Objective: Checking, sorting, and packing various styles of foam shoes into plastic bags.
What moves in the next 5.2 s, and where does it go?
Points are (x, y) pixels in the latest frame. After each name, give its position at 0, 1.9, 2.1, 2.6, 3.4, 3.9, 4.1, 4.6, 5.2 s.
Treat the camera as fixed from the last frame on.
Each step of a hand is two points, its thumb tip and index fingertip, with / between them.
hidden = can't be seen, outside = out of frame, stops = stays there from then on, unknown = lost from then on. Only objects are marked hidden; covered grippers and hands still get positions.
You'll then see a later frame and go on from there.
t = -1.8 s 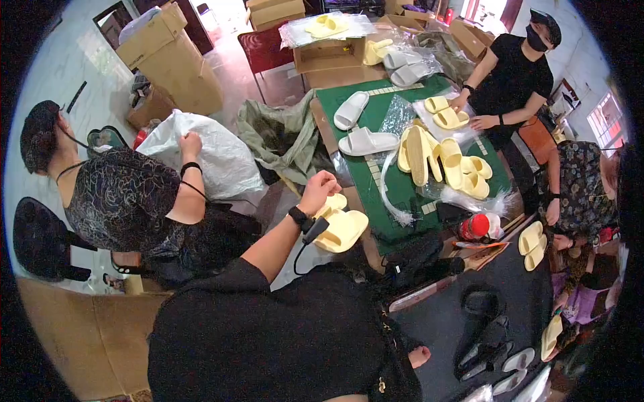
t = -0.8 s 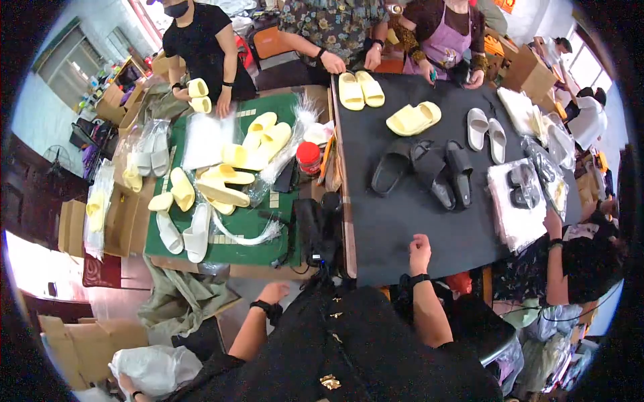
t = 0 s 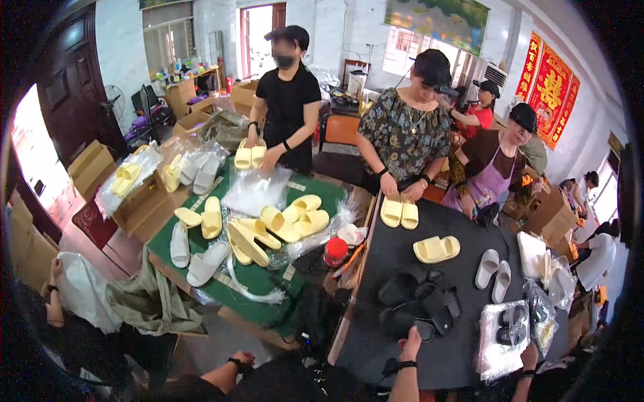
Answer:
pair of black foam slippers: (421, 315) (390, 344) stops
left hand: (253, 359)/(253, 361) (370, 357)/(378, 353) (367, 361)/(369, 359) (370, 363)/(371, 361) (367, 356)/(369, 356) (366, 365)/(366, 364) (367, 366)/(366, 365) (367, 363)/(367, 362) (367, 360)/(366, 360)
right hand: (416, 327)/(408, 329) (376, 360)/(376, 360) (373, 367)/(373, 367) (379, 364)/(380, 366) (382, 358)/(383, 359) (367, 370)/(369, 372) (369, 372)/(372, 371) stops

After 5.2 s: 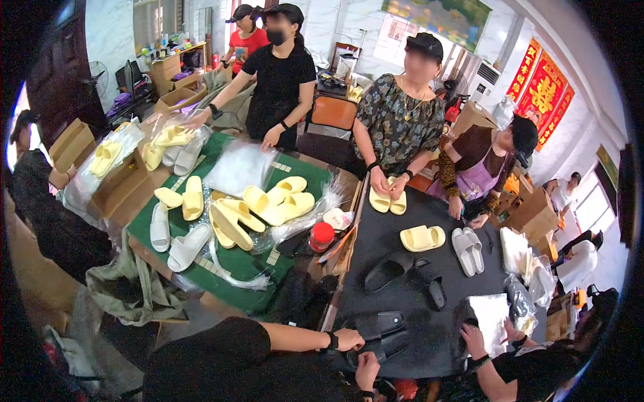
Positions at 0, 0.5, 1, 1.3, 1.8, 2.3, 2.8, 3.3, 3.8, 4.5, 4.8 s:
pair of black foam slippers: (377, 335) (378, 335) (380, 327) (373, 326) (375, 327) (376, 333) (377, 334) (376, 337) (413, 335) (201, 196) (136, 253)
left hand: (356, 347)/(355, 347) (360, 347)/(361, 346) (357, 343)/(358, 342) (355, 341)/(355, 340) (358, 343)/(361, 341) (356, 345)/(357, 345) (348, 347)/(351, 348) (357, 342)/(355, 342) (410, 320)/(407, 322) (163, 194)/(162, 190) (224, 318)/(224, 316)

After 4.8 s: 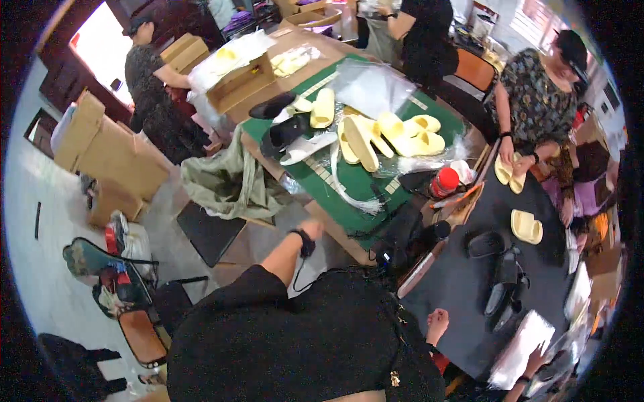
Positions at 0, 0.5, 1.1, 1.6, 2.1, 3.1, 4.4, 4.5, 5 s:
pair of black foam slippers: (506, 288) (506, 288) (511, 273) (509, 282) (509, 282) (433, 292) (437, 323) (434, 329) (430, 325)
left hand: (315, 231)/(315, 229) (321, 254)/(320, 256) (313, 268)/(310, 270) (307, 270)/(306, 271) (329, 256)/(329, 256) (320, 254)/(318, 252) (425, 318)/(427, 310) (419, 323)/(420, 318) (399, 319)/(404, 316)
right hand: (435, 310)/(436, 309) (439, 301)/(441, 298) (493, 275)/(514, 274) (496, 272)/(504, 274) (482, 277)/(483, 272) (438, 312)/(434, 325) (462, 335)/(456, 347) (455, 339)/(449, 351) (454, 329)/(450, 340)

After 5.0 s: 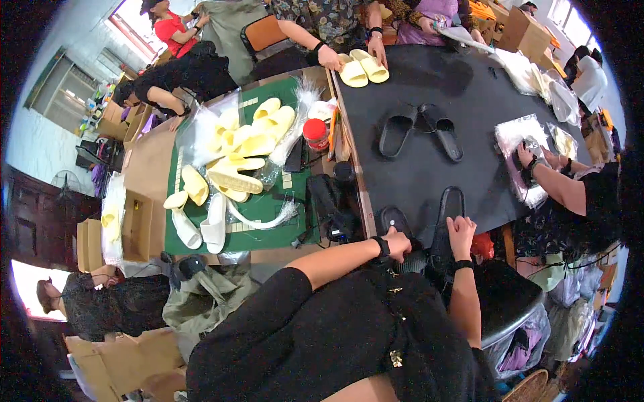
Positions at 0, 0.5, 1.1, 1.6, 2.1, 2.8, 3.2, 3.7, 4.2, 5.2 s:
pair of black foam slippers: (423, 241) (408, 204) (401, 193) (403, 190) stops
left hand: (400, 259)/(403, 252) (388, 192)/(396, 187) (399, 231)/(409, 224) (400, 220)/(398, 223) (394, 227)/(393, 228) (397, 225)/(396, 226) (397, 231)/(395, 231) (407, 225)/(405, 226) (406, 220)/(406, 223) (403, 224)/(403, 228)
right hand: (450, 219)/(457, 229) (444, 208)/(447, 210) (409, 230)/(411, 229) (411, 228)/(409, 224) (406, 225)/(408, 221) (405, 228)/(408, 226) (404, 231)/(405, 229) (412, 228)/(413, 223) (413, 222)/(415, 224) (412, 228)/(414, 226)

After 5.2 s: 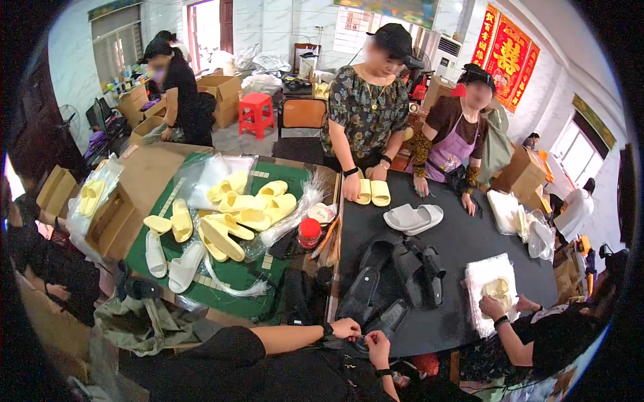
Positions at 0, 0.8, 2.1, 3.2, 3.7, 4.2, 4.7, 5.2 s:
pair of black foam slippers: (372, 307) (366, 314) (318, 282) (189, 260) (203, 270) stops
pair of black foam slippers: (419, 270) (419, 270) (419, 270) (419, 270) (400, 279) (363, 314) (366, 311) (365, 309)
left hand: (360, 333)/(359, 336) (362, 336)/(364, 336) (329, 260)/(328, 257) (208, 282)/(208, 276) (233, 303)/(235, 300) (310, 301)/(313, 298) (337, 334)/(337, 332) (350, 330)/(350, 330)
right hand: (367, 337)/(369, 337) (376, 330)/(381, 315) (406, 342)/(409, 338) (396, 296)/(401, 288) (389, 292)/(386, 298) (379, 340)/(383, 341) (360, 345)/(361, 338) (357, 334)/(358, 331)

